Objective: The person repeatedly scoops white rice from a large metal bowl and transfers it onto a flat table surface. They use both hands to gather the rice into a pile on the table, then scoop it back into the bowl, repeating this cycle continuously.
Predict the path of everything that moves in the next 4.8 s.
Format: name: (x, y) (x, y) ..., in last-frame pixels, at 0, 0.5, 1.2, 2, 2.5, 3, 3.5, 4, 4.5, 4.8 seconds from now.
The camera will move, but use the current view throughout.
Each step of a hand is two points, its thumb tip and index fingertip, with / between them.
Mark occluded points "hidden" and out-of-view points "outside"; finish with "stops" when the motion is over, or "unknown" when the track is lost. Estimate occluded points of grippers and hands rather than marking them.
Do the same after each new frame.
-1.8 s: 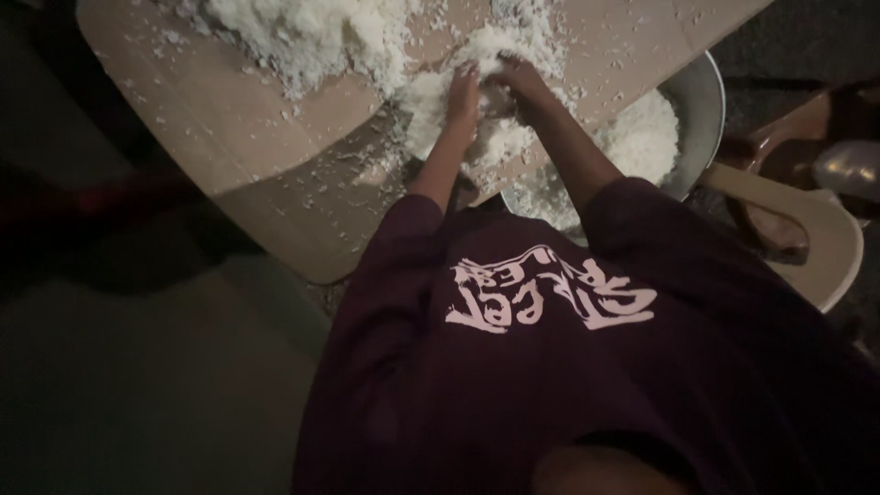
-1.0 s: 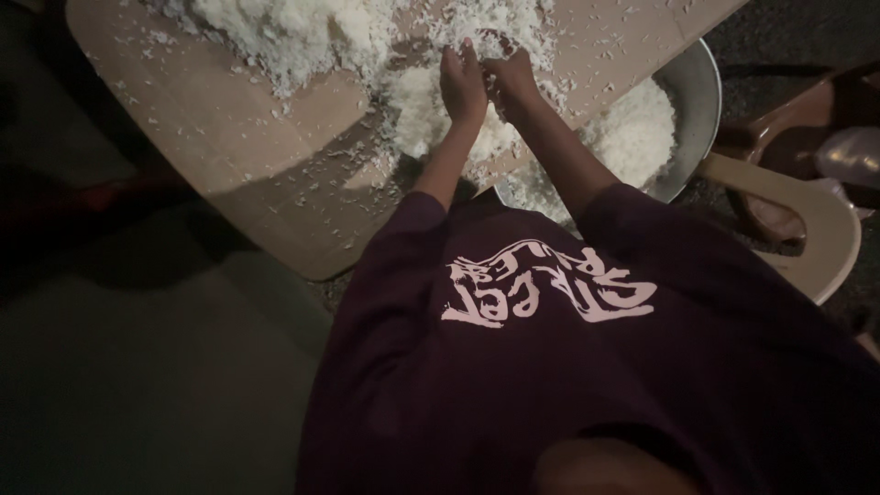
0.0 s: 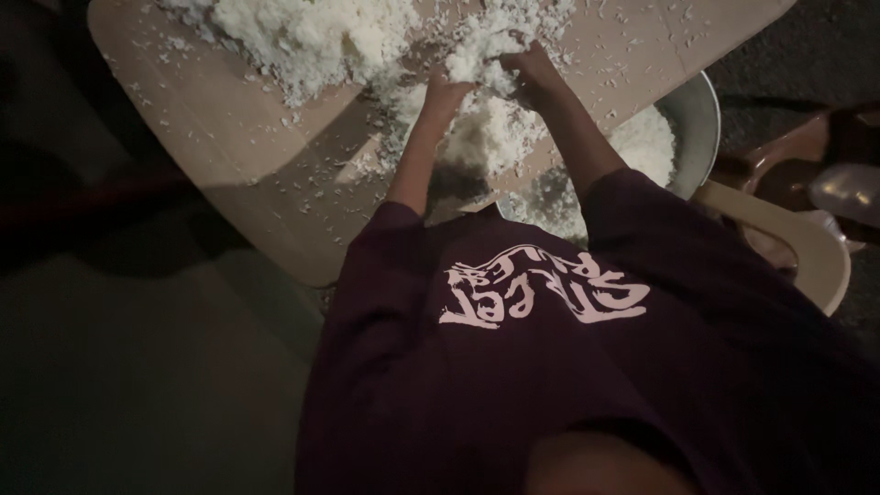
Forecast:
white cooked rice: (484, 52) (490, 49) (464, 91) (471, 95) (466, 108) (485, 97) (461, 111) (464, 124) (475, 110) (464, 109)
left hand: (482, 74)/(462, 47) (479, 75)/(474, 32) (445, 143)/(424, 101) (448, 94)/(418, 59) (463, 166)/(450, 121) (488, 100)/(467, 66) (430, 107)/(409, 88) (445, 182)/(439, 155) (462, 142)/(448, 118) (470, 174)/(470, 146)
right hand: (496, 61)/(494, 41) (503, 48)/(502, 43) (448, 147)/(427, 96) (486, 59)/(495, 48) (460, 162)/(453, 115) (490, 78)/(491, 79) (479, 118)/(480, 71) (474, 120)/(474, 112) (493, 121)/(488, 96) (473, 169)/(470, 143)

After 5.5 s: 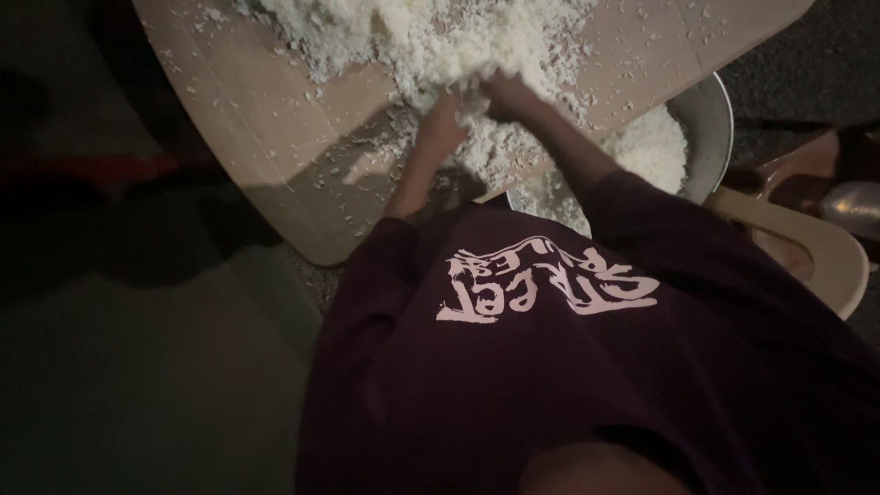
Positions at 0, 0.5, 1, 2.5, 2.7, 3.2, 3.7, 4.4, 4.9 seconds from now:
white cooked rice: (476, 83) (483, 82) (474, 74) (482, 70) (482, 72) (482, 46) (476, 79) (473, 79) (472, 85)
left hand: (462, 123)/(457, 102) (453, 105)/(441, 89) (465, 113)/(456, 98) (463, 100)/(463, 65) (462, 75)/(461, 62) (462, 59)/(463, 7) (463, 39)/(465, 26) outside unknown
right hand: (485, 112)/(474, 81) (494, 76)/(507, 73) (463, 119)/(466, 103) (488, 80)/(486, 66) (488, 67)/(489, 39) (487, 38)/(482, 16) (492, 17)/(496, 10) outside outside

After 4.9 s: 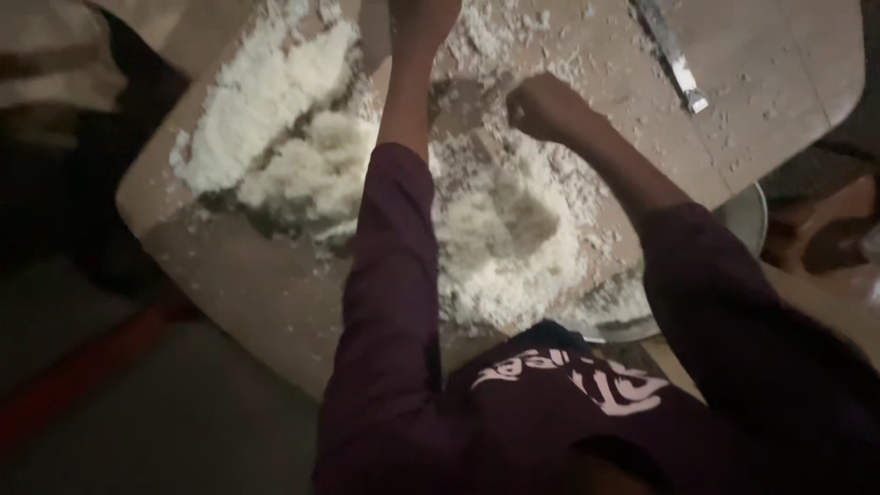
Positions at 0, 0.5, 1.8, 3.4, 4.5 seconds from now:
white cooked rice: (503, 227) (505, 216) (494, 197) (491, 204) (468, 181)
right hand: (521, 118)/(514, 113) (489, 93)/(494, 62) (498, 186)/(495, 157) unknown

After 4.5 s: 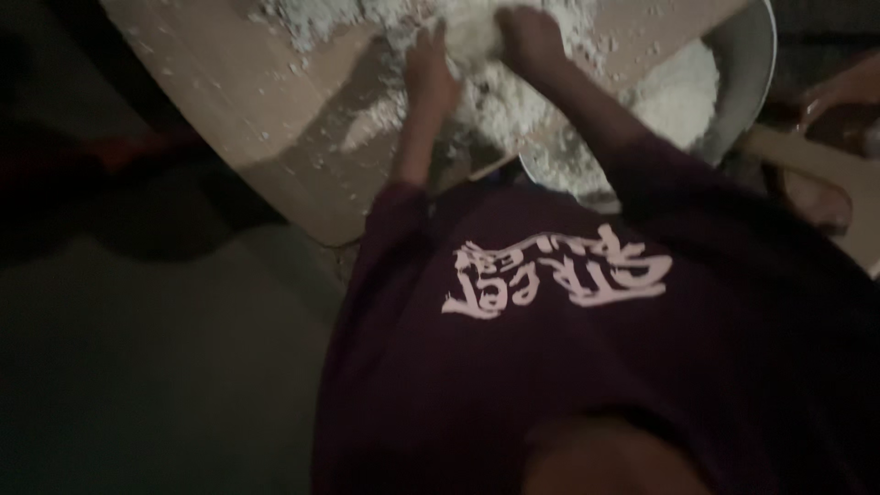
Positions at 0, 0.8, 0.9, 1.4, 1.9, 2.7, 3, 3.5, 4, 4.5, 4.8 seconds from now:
white cooked rice: (481, 52) (482, 75) (482, 71) (476, 29) (472, 53) (497, 47) (507, 46) (647, 95) (672, 124) stops
left hand: (460, 90)/(448, 28) (440, 101)/(409, 85) (456, 93)/(423, 77) (470, 38)/(456, 15) (461, 46)/(447, 8) (485, 46)/(465, 32) (499, 57)/(487, 36) (635, 93)/(633, 76) (685, 101)/(664, 93) (683, 89)/(665, 70) (671, 98)/(673, 95)
right hand: (493, 60)/(488, 32) (534, 64)/(558, 47) (511, 72)/(532, 53) (494, 18)/(489, 12) outside (512, 36)/(515, 15) (523, 53)/(536, 30) (669, 99)/(672, 81) (694, 118)/(693, 113) (689, 120)/(693, 119) (722, 112)/(696, 102)

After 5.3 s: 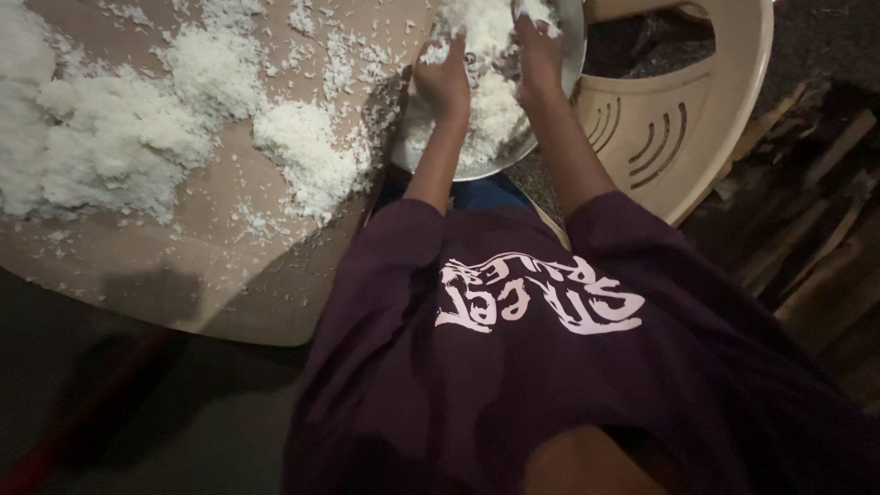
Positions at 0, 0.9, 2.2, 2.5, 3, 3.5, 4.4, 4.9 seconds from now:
white cooked rice: (488, 44) (487, 54) outside outside outside (470, 5) (471, 14) (480, 4)
left hand: (460, 40)/(439, 48) (468, 97)/(447, 62) outside outside outside (458, 1)/outside outside/(434, 2) outside/(442, 2)
right hand: (519, 25)/(522, 23) (502, 58)/(507, 31) outside outside outside outside outside outside

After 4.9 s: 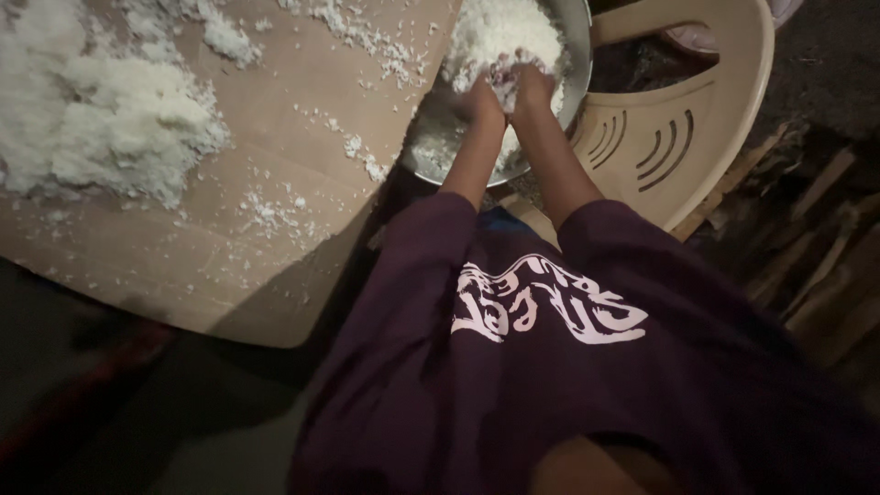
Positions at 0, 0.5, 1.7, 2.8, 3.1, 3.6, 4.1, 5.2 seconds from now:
white cooked rice: (503, 71) (493, 70) outside (424, 90) (444, 78) (443, 64) (428, 26) (238, 39)
left hand: (485, 58)/(468, 70) (491, 44)/(465, 45) outside (403, 78)/(404, 64) (419, 59)/(395, 60) (396, 16)/(425, 2) (441, 29)/outside (270, 76)/(225, 57)
right hand: (518, 64)/(522, 57) (518, 47)/(537, 27) outside (434, 56)/(417, 53) (448, 72)/(441, 55) (459, 41)/(456, 42) (446, 29)/(446, 7) (278, 55)/outside

